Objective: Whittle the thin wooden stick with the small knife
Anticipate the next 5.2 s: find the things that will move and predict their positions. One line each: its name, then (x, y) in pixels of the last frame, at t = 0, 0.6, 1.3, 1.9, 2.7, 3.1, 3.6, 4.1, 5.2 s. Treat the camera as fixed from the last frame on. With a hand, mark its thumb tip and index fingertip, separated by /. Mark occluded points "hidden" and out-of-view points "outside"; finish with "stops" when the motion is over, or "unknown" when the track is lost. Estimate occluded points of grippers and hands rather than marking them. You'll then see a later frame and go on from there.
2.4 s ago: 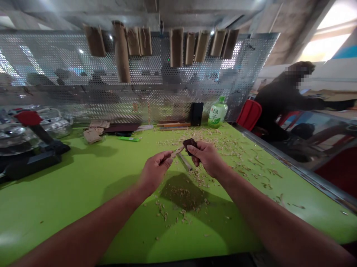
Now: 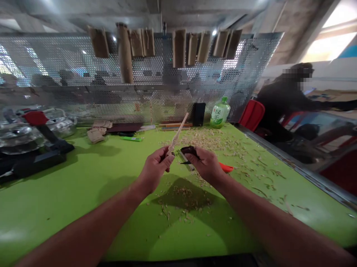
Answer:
thin carved wooden stick: (173, 142) (178, 158) (175, 160) (178, 156) (180, 160) (178, 159) stops
left hand: (175, 156)/(175, 149) (179, 165)/(179, 170) (178, 164)/(177, 170) (179, 161)/(177, 162) (182, 164)/(185, 166) (183, 164)/(184, 162) (183, 165)/(184, 158) (182, 166)/(184, 160) (178, 168)/(181, 158)
right hand: (187, 155)/(193, 162) (187, 150)/(191, 158) (182, 156)/(187, 161) (184, 154)/(187, 160) (187, 153)/(190, 159) (186, 153)/(189, 158) (188, 151)/(191, 157) (187, 151)/(190, 157) (185, 153)/(187, 158)

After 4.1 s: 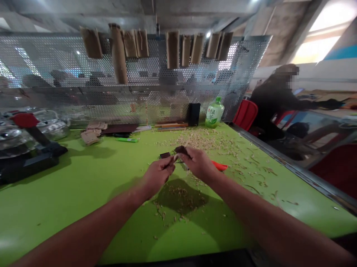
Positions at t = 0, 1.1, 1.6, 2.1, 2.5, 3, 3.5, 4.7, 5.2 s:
dark brown folded sandpaper: (181, 151) (179, 154) (183, 148) (188, 141) (180, 153) (181, 151) (187, 146) (182, 150) (183, 150)

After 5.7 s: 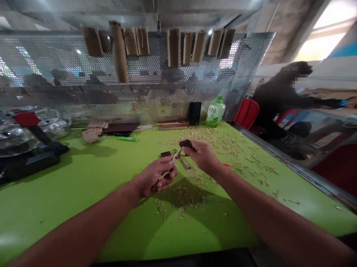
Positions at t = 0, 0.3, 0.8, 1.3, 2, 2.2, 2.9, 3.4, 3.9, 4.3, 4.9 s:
dark brown folded sandpaper: (186, 145) (183, 149) (186, 143) (200, 137) (192, 139) (185, 146) (186, 145) (188, 142) (186, 142) (182, 150) (181, 151)
left hand: (176, 165)/(179, 163) (175, 164)/(179, 163) (174, 164)/(177, 161) (175, 162)/(180, 156) (178, 165)/(182, 154) (178, 165)/(179, 153) (178, 167)/(180, 155) (177, 168)/(180, 159) (177, 167)/(180, 161) (177, 165)/(179, 159) (179, 167)/(184, 160)
right hand: (182, 150)/(185, 155) (182, 151)/(183, 156) (182, 150)/(183, 153) (198, 134)/(199, 141) (187, 145)/(194, 153) (185, 147)/(193, 154) (183, 148)/(190, 155) (184, 148)/(191, 155) (182, 149)/(190, 156) stops

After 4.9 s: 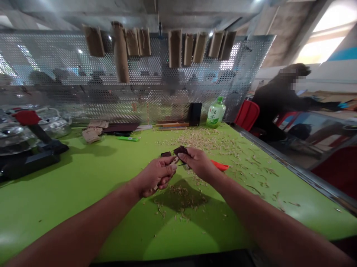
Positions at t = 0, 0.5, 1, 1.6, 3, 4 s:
thin carved wooden stick: (172, 163) (172, 164) (171, 163) (172, 161) (166, 170) (172, 162)
dark brown folded sandpaper: (181, 151) (181, 152) (182, 149) (189, 143) (181, 152) (199, 137)
left hand: (179, 167)/(184, 160) (178, 167)/(183, 161) (176, 167)/(180, 160) (174, 164)/(180, 155) (175, 167)/(180, 159) (171, 164)/(180, 153)
right hand: (182, 150)/(188, 156) (182, 150)/(188, 157) (180, 151)/(186, 159) (187, 144)/(193, 153) (181, 150)/(186, 157) (195, 137)/(200, 145)

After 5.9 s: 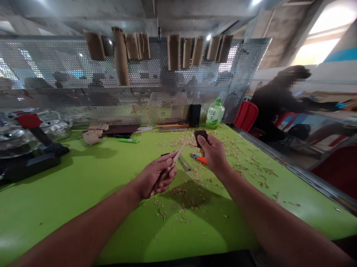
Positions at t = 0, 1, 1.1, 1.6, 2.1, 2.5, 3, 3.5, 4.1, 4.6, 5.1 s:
dark brown folded sandpaper: (201, 137) (189, 143) (182, 150) (199, 138) (192, 141) (190, 142) (184, 145) (176, 156) (180, 150) (175, 158) (194, 140)
left hand: (172, 163)/(178, 152) (176, 166)/(180, 156) (176, 166)/(180, 157) (178, 169)/(180, 157) (179, 169)/(182, 160) (179, 170)/(182, 160) (179, 169)/(182, 163) (178, 167)/(180, 167) (178, 168)/(181, 166) (178, 168)/(179, 169) (178, 171)/(183, 161)
right hand: (199, 137)/(200, 146) (184, 148)/(192, 156) (183, 149)/(191, 156) (197, 139)/(203, 146) (189, 144)/(196, 152) (184, 148)/(192, 156) (182, 150)/(190, 158) (179, 154)/(186, 160) (181, 153)/(189, 159) (178, 156)/(185, 162) (191, 143)/(198, 150)

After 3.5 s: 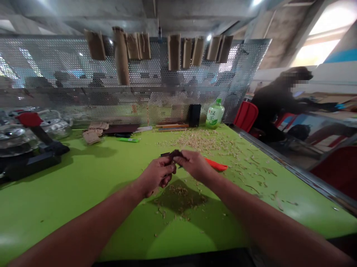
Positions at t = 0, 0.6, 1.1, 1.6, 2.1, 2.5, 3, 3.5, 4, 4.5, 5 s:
thin carved wooden stick: (171, 165) (173, 162) (172, 166) (175, 163) (173, 159) (171, 166) (175, 162) stops
dark brown folded sandpaper: (176, 155) (180, 149) (175, 157) (194, 139) (201, 137) (178, 155) (192, 140) (187, 143) (181, 149) (201, 137) (194, 140)
left hand: (178, 166)/(180, 166) (178, 167)/(181, 164) (178, 167)/(179, 167) (178, 170)/(183, 160) (175, 161)/(179, 162) (177, 163)/(180, 167) (178, 167)/(181, 166) (178, 167)/(181, 165) (178, 167)/(181, 165) (178, 169)/(180, 157) (179, 168)/(183, 166)
right hand: (179, 153)/(186, 159) (181, 152)/(189, 158) (178, 155)/(185, 161) (191, 142)/(198, 149) (199, 137)/(201, 146) (180, 154)/(188, 160) (185, 148)/(192, 155) (183, 149)/(192, 157) (182, 151)/(190, 158) (198, 137)/(203, 145) (192, 141)/(197, 150)

